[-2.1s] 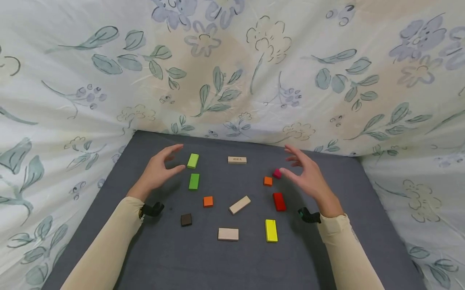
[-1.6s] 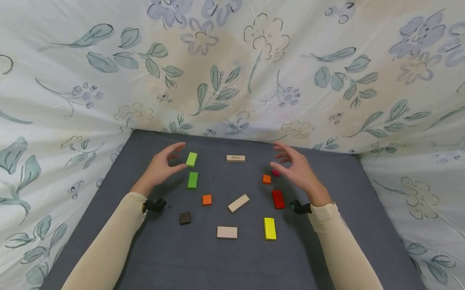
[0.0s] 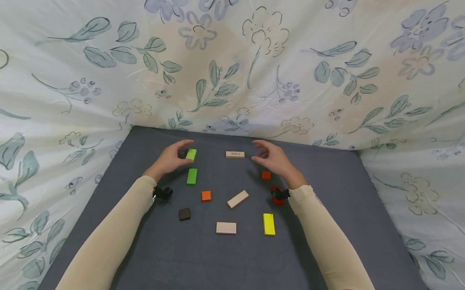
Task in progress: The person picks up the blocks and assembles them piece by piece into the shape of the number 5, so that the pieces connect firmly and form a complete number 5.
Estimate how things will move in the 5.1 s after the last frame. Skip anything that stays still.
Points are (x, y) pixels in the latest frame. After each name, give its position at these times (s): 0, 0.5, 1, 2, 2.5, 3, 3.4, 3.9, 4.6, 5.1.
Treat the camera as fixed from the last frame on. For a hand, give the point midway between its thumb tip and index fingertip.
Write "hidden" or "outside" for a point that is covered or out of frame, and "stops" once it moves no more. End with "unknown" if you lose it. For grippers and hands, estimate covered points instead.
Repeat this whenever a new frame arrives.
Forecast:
light green block: (191, 155) (191, 155) (191, 155) (191, 155) (192, 155) (192, 156) (200, 152) (214, 154) (221, 156) (222, 156)
left hand: (194, 151) (194, 153) (195, 154) (196, 156) (196, 155) (198, 155) (205, 152) (219, 154) (226, 156) (228, 157)
right hand: (254, 150) (249, 152) (244, 151) (241, 154) stops

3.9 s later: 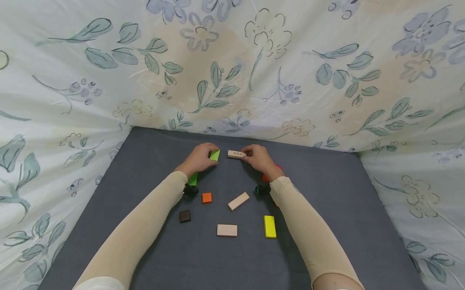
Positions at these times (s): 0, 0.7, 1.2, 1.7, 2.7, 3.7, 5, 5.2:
light green block: (214, 155) (222, 157) (223, 158) (224, 158) (224, 159) hidden hidden hidden
left hand: (220, 156) (227, 158) (228, 159) (228, 159) (228, 153) (231, 161) stops
right hand: (243, 155) (242, 155) (242, 157) (241, 156) (240, 156) (241, 155) (280, 162) (280, 166)

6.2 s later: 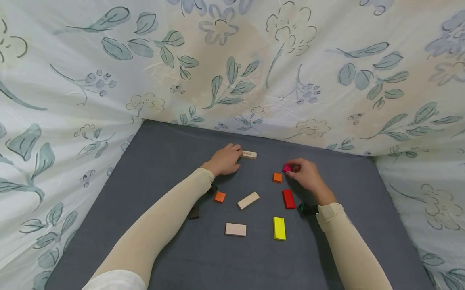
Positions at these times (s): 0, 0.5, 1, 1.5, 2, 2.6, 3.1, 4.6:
small magenta block: (287, 168) (283, 164) (276, 160) (271, 158) (267, 157) (262, 157) stops
right hand: (289, 170) (285, 165) (279, 161) (272, 158) (267, 157) (263, 157) (260, 157) (259, 156)

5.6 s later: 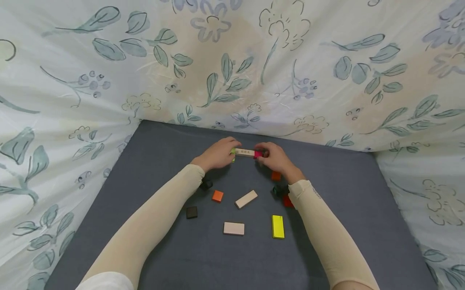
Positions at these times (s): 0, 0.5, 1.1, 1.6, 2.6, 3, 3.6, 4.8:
green block: hidden (200, 176) (200, 176) (200, 176) (200, 174) (206, 173) (216, 169) (228, 167)
left hand: (239, 150) (221, 154) (208, 162) (205, 163) (203, 174) (209, 173) (220, 169) (231, 167)
right hand: (258, 153) (253, 152) (245, 153) (242, 155) stops

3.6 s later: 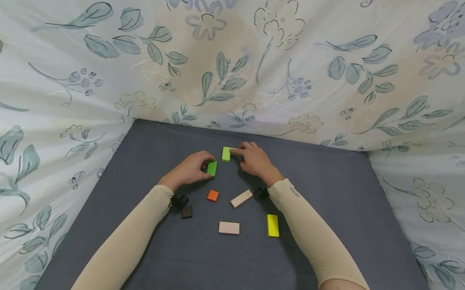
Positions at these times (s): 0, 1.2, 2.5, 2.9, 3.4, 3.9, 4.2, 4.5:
green block: (211, 168) (223, 166) stops
left hand: (215, 168) (227, 166) (228, 168) (227, 163) stops

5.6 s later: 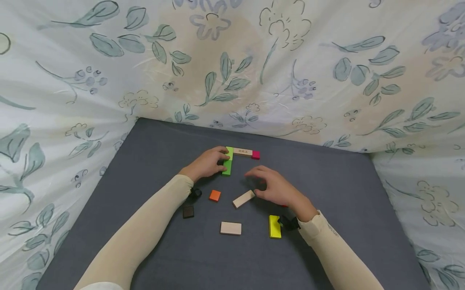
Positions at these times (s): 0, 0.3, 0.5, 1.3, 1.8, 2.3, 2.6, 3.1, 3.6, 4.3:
plain wooden block: (243, 198) (243, 198) (243, 198) (244, 199) (244, 198) (245, 193) (244, 183) (242, 176) stops
right hand: (251, 184) (249, 193) (249, 197) (248, 200) (248, 199) (251, 194) (250, 185) (248, 178) stops

